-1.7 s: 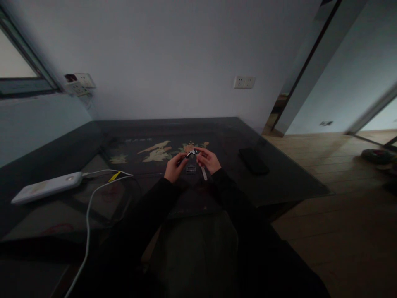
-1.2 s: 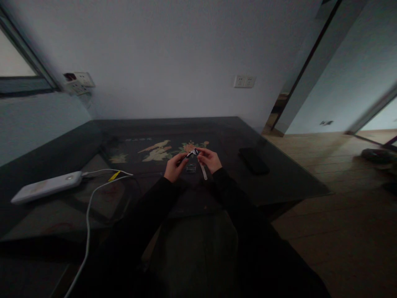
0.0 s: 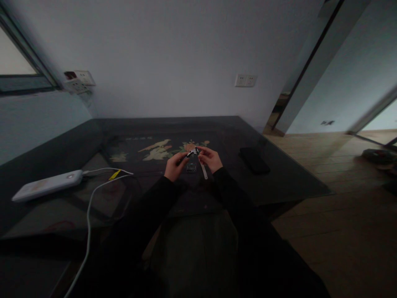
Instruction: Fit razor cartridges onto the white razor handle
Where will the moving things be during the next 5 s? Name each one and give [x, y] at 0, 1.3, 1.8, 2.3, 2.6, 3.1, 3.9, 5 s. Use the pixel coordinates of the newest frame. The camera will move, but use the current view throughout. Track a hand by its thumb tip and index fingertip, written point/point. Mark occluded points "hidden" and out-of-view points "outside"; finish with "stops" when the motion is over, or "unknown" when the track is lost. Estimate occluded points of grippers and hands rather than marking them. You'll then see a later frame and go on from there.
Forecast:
right hand: [197, 156]/[195, 148] [196, 157]/[194, 150] [196, 157]/[194, 151] [196, 156]/[195, 151] [196, 156]/[196, 151] [196, 155]/[196, 153] [196, 155]/[199, 153] [199, 153]/[201, 154]

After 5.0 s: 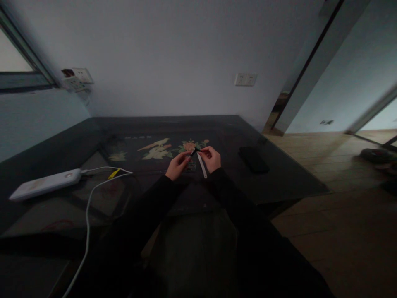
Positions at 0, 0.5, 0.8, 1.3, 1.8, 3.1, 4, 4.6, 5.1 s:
white-handled razor with black head: [193, 153] [193, 152] [194, 152] [218, 143] [212, 158] [210, 158] stops
left hand: [191, 159]/[192, 153] [190, 157]/[190, 158] [193, 159]/[194, 159] [202, 167]/[204, 164] [206, 177]/[207, 171] [192, 161]/[196, 157] [187, 164]/[189, 163] stops
right hand: [198, 152]/[200, 153] [197, 152]/[201, 149] [193, 157]/[194, 156] [218, 141]/[218, 144] [212, 158]/[212, 159] [210, 159]/[212, 156] [194, 161]/[194, 162] [193, 162]/[192, 163] [192, 163]/[193, 163]

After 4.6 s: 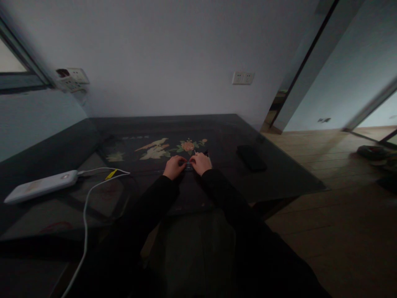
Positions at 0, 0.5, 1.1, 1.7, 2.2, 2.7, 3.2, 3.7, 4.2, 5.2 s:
small razor cartridge: [189, 162] [188, 162] [188, 157] [188, 154] [192, 151] [189, 154] [189, 156] [189, 162] stops
left hand: [185, 164]/[187, 163] [186, 164]/[186, 163] [186, 162]/[186, 157] [190, 161]/[186, 153] [187, 152]/[192, 154] [187, 152]/[192, 159] [186, 154]/[186, 156] [186, 162]/[185, 163] stops
right hand: [191, 162]/[190, 162] [190, 163]/[190, 162] [190, 159]/[190, 159] [189, 156]/[191, 157] [195, 149]/[194, 150] [191, 153]/[192, 155] [191, 155]/[193, 158] [190, 161]/[192, 163] stops

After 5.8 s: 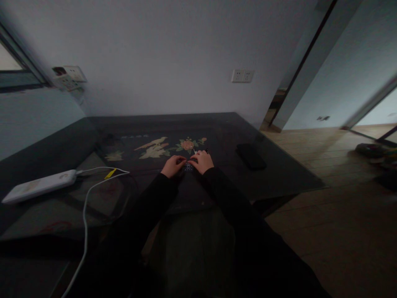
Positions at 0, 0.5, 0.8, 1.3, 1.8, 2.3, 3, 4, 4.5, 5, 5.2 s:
clear plastic cartridge case: [188, 166] [188, 166] [188, 164] [204, 154] [224, 156] stops
left hand: [185, 162]/[186, 161] [186, 172]/[187, 163] [185, 169]/[186, 160] [192, 163]/[191, 153] [212, 168]/[213, 159] [213, 169]/[214, 162] [205, 167]/[207, 162] [200, 161]/[205, 156] [193, 158]/[200, 153] [200, 165]/[207, 163] [198, 164]/[209, 165]
right hand: [187, 161]/[190, 159] [188, 172]/[191, 162] [189, 170]/[190, 159] [203, 160]/[203, 149] [224, 161]/[222, 153] [222, 162]/[221, 154] [221, 161]/[220, 154] [222, 149]/[222, 145] [181, 165]/[181, 145] [179, 171]/[177, 173] [180, 170]/[177, 174]

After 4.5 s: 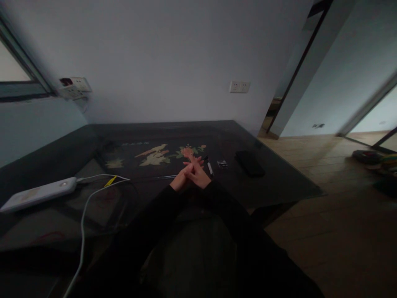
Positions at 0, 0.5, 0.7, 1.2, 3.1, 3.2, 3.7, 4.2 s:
left hand: [194, 165]/[200, 160] [200, 172]/[207, 170] [198, 172]/[209, 172] [197, 169]/[205, 168] unknown
right hand: [182, 172]/[182, 153] [180, 178]/[177, 181] [180, 178]/[178, 181] [180, 179]/[178, 181] [186, 190]/[185, 170] [193, 180]/[192, 165] [209, 157]/[207, 158] [207, 165]/[210, 162]

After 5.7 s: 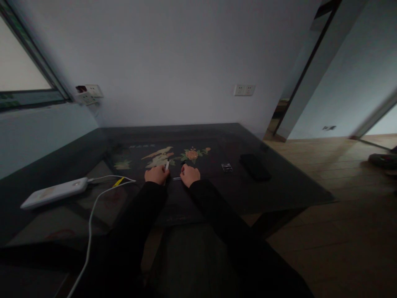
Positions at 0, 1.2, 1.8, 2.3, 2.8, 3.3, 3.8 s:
clear plastic cartridge case: [226, 166] [227, 167] [200, 169] [193, 170] stops
left hand: [169, 171]/[165, 174] [187, 174]/[183, 172] [182, 175]/[180, 171] [181, 175]/[179, 171] [181, 174]/[179, 172] [181, 172]/[178, 171] [196, 193]/[196, 195]
right hand: [183, 172]/[182, 171] [227, 172]/[227, 164] [199, 175]/[202, 167] [192, 176]/[194, 168] [193, 175]/[193, 167] [192, 174]/[192, 166] [201, 186]/[204, 189]

